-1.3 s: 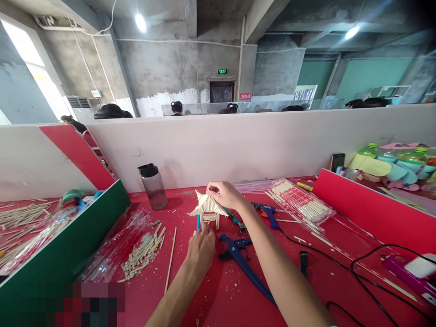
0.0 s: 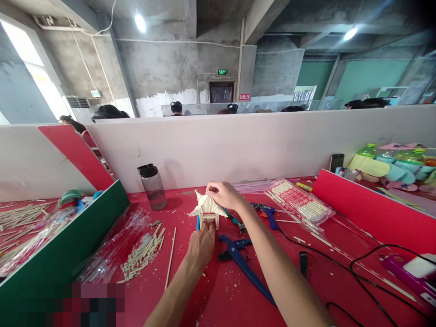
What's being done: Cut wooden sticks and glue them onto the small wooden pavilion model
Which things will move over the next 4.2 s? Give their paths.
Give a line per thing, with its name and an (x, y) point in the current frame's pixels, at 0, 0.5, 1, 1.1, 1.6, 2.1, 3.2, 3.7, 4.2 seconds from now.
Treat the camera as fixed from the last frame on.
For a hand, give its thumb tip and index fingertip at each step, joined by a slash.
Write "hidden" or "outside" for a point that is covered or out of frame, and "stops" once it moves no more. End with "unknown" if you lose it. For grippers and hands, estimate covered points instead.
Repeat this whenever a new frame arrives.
left hand: (208, 237)/(214, 225) (208, 234)/(213, 220) (207, 232)/(214, 221) (208, 233)/(214, 223) (207, 241)/(214, 229) (211, 235)/(215, 222) (211, 233)/(215, 220) (192, 257)/(201, 256) unknown

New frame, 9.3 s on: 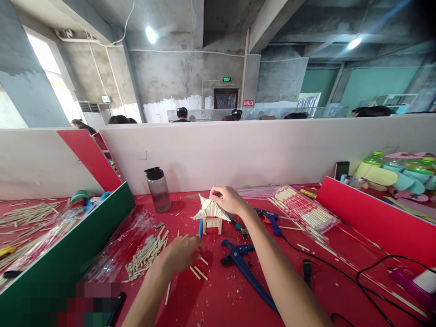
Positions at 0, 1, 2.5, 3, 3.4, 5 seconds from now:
left hand: (194, 253)/(203, 251) (209, 238)/(215, 238) (212, 244)/(220, 240) (210, 240)/(218, 225) (212, 233)/(218, 226) (210, 241)/(219, 225)

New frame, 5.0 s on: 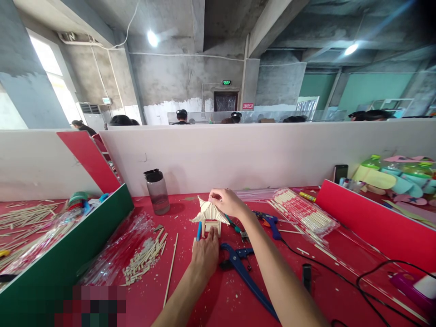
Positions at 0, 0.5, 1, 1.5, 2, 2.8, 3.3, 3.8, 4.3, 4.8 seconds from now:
short wooden stick: (203, 281) (203, 281) (208, 260) hidden hidden hidden hidden hidden hidden hidden
left hand: (209, 245)/(218, 229) (198, 264)/(208, 260) (202, 258)/(207, 258) (210, 238)/(214, 238) (213, 253)/(218, 248) (212, 247)/(218, 236) (212, 246)/(220, 239) unknown

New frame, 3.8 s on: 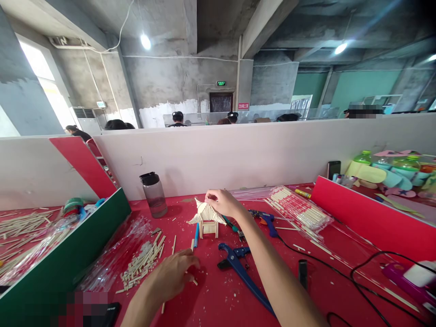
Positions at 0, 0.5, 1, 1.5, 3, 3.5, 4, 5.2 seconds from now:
short wooden stick: (192, 244) (192, 244) (192, 244) (192, 244) (192, 244) (192, 244) hidden (207, 240)

